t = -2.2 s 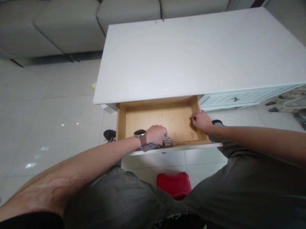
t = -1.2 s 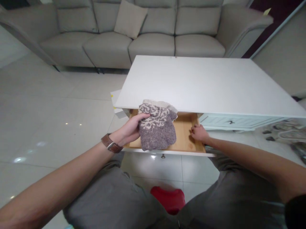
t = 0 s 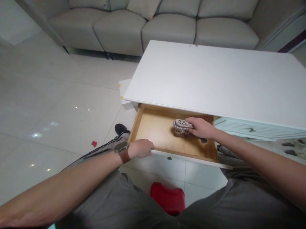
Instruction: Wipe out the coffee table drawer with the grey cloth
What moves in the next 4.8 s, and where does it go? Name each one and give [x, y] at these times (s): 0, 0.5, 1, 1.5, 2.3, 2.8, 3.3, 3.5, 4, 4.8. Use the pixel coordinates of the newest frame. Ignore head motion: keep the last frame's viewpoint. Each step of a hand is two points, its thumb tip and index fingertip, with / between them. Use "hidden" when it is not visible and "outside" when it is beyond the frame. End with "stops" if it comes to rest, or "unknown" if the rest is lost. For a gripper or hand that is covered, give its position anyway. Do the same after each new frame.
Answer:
grey patterned cloth: [185, 128] [167, 145] [172, 146] [175, 137] [199, 142] [190, 144] [185, 144] [198, 143] [206, 143] [180, 133]
right hand: [189, 129]/[184, 127] [169, 144]/[158, 144] [169, 150]/[161, 152] [175, 138]/[166, 138] [194, 153]/[193, 155] [193, 145]/[182, 148] [185, 152]/[179, 155] [195, 157]/[193, 155] [209, 151]/[207, 152] [183, 140]/[178, 128]

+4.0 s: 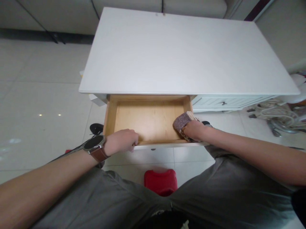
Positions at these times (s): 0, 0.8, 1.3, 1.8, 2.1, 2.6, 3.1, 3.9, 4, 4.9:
grey patterned cloth: [185, 125] [160, 120] [144, 114] [142, 113] [175, 109] [171, 109] [175, 110] [183, 112] [178, 113] [112, 113]
wooden drawer with white front: [151, 123] [151, 123] [151, 123] [151, 123] [151, 123] [151, 123] [151, 116] [152, 110] stops
left hand: [130, 148]/[131, 149] [131, 149]/[132, 148] [137, 149]/[140, 147] unknown
right hand: [188, 132]/[187, 133] [164, 126]/[158, 115] [136, 131]/[133, 114] [137, 126]/[131, 113] [172, 121]/[168, 110] [172, 117]/[166, 109] unknown

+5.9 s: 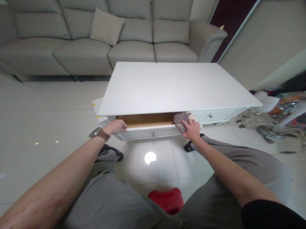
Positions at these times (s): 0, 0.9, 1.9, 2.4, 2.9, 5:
grey patterned cloth: [185, 122] [189, 122] [164, 138] [152, 145] [157, 138] hidden
left hand: [126, 130]/[126, 133] [124, 129]/[124, 132] [125, 129]/[125, 131] [125, 129]/[126, 130] [126, 128]/[127, 129] [129, 127]/[130, 127]
right hand: [182, 131]/[181, 120] [187, 127]/[195, 120] unknown

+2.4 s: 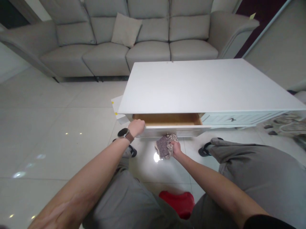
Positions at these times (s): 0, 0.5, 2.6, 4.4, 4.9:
grey patterned cloth: [166, 145] [172, 138] hidden hidden [167, 133]
left hand: [142, 127]/[142, 128] [143, 127]/[143, 128] [146, 126]/[146, 126] [129, 130]/[135, 128] [128, 130]/[134, 128]

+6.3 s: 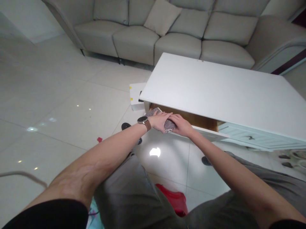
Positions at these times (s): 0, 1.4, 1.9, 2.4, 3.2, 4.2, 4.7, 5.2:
grey patterned cloth: [164, 121] [146, 129] [174, 136] [142, 123] [175, 136] [150, 126] [171, 134] [144, 111]
left hand: [164, 133]/[172, 114] [147, 126]/[146, 127] [173, 133]/[174, 133] [144, 119]/[142, 118] [179, 138]/[178, 136] [153, 126]/[151, 125] [170, 132]/[169, 131] [152, 120]/[145, 111]
right hand: [171, 129]/[166, 118] [193, 131]/[193, 129] [193, 131]/[193, 127] stops

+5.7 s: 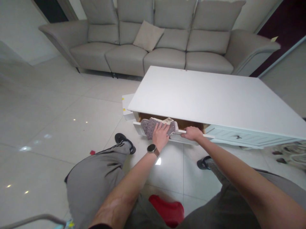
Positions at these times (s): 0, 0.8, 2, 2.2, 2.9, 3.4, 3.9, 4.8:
grey patterned cloth: [159, 128] [142, 124] [162, 128] [144, 124] [172, 130] [193, 136] [150, 125] [129, 104]
left hand: [168, 135]/[172, 125] [150, 130]/[152, 124] [168, 129]/[173, 125] [152, 126]/[154, 122] [182, 132]/[182, 131] [202, 140]/[206, 139] [147, 128]/[148, 124] [123, 100]/[125, 98]
right hand: [182, 135]/[184, 132] [182, 136]/[184, 132] [186, 136]/[187, 131] [199, 134]/[196, 130] [210, 138]/[204, 134] [213, 141]/[207, 135] [209, 139]/[204, 134] [197, 137]/[196, 116]

